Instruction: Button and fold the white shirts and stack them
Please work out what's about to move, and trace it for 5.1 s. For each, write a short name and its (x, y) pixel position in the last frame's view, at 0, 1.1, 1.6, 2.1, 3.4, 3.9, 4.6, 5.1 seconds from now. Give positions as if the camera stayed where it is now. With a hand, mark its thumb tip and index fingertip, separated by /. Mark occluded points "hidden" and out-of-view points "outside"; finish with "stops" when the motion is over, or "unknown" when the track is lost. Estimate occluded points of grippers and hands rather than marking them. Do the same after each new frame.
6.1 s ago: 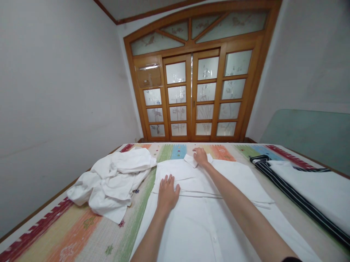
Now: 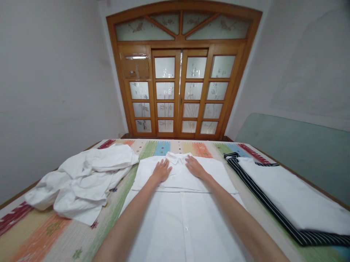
white button-up shirt: (183, 202) (183, 217) (183, 217) (183, 217) (183, 217) (185, 220) (185, 221) (187, 226)
left hand: (170, 168)/(170, 162) (157, 184)/(155, 175) (138, 229)/(139, 205) (147, 251)/(147, 215) (125, 210)/(120, 202) (128, 214)/(127, 194) (125, 221)/(127, 212) (124, 214)/(122, 214)
right hand: (187, 163)/(185, 160) (212, 187)/(208, 178) (237, 237)/(227, 211) outside/(228, 245) (251, 218)/(247, 207) (252, 224)/(247, 205) (255, 226)/(248, 213) (263, 224)/(258, 220)

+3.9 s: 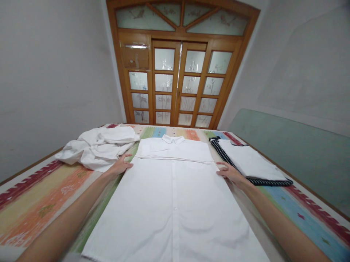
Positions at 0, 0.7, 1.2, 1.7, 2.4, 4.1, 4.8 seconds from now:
left hand: (135, 165)/(133, 157) (133, 168)/(134, 166) (133, 164)/(130, 167) (134, 165)/(131, 166) (133, 172)/(132, 164) (135, 163)/(128, 166) unknown
right hand: (216, 173)/(217, 165) (218, 174)/(217, 171) (221, 169)/(221, 171) (219, 172)/(220, 172) (224, 181)/(220, 171) (216, 169)/(219, 171) (221, 174)/(227, 177)

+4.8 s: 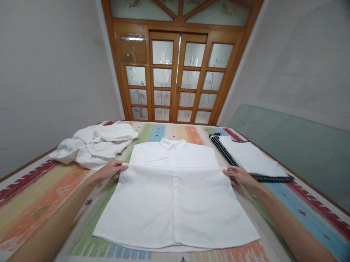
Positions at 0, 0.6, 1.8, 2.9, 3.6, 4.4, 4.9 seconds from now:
white button-up shirt: (176, 183) (176, 184) (175, 185) (174, 166) (174, 162) stops
right hand: (222, 171)/(228, 174) (220, 171)/(225, 175) (227, 186)/(225, 176) (218, 160)/(217, 152) (210, 152)/(212, 149) (218, 158)/(217, 157) (219, 172)/(220, 171)

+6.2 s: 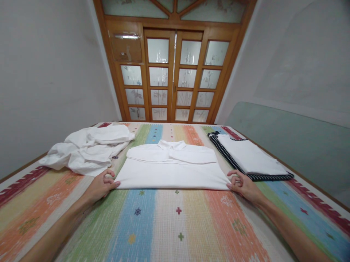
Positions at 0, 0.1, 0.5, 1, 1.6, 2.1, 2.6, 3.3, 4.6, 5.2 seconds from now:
left hand: (122, 182)/(113, 178) (122, 183)/(113, 179) (123, 183)/(119, 178) (152, 177)/(152, 170) (157, 156)/(156, 148) (151, 155)/(149, 149) (133, 160)/(131, 156) (128, 175)/(118, 181) (122, 187)/(114, 185) (165, 186)/(165, 173)
right hand: (226, 184)/(228, 178) (226, 185)/(229, 179) (228, 180)/(227, 177) (191, 176)/(188, 170) (169, 178)/(164, 168) (191, 154)/(192, 149) (210, 163)/(210, 158) (226, 181)/(230, 183) (231, 189)/(245, 190) (181, 180)/(181, 170)

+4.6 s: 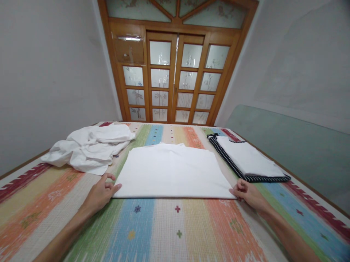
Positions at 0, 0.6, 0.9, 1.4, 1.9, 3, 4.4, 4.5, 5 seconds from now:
left hand: (122, 185)/(115, 182) (165, 184)/(165, 172) (165, 190)/(167, 172) (154, 169)/(150, 161) (162, 155)/(162, 149) (167, 162)/(164, 154) (180, 181)/(180, 166) stops
right hand: (229, 189)/(243, 190) (180, 179)/(180, 169) (179, 189)/(175, 173) (190, 174)/(191, 166) (170, 156)/(170, 152) (199, 156)/(203, 151) (165, 149)/(169, 143) (166, 150)/(171, 143) (188, 147)/(189, 146)

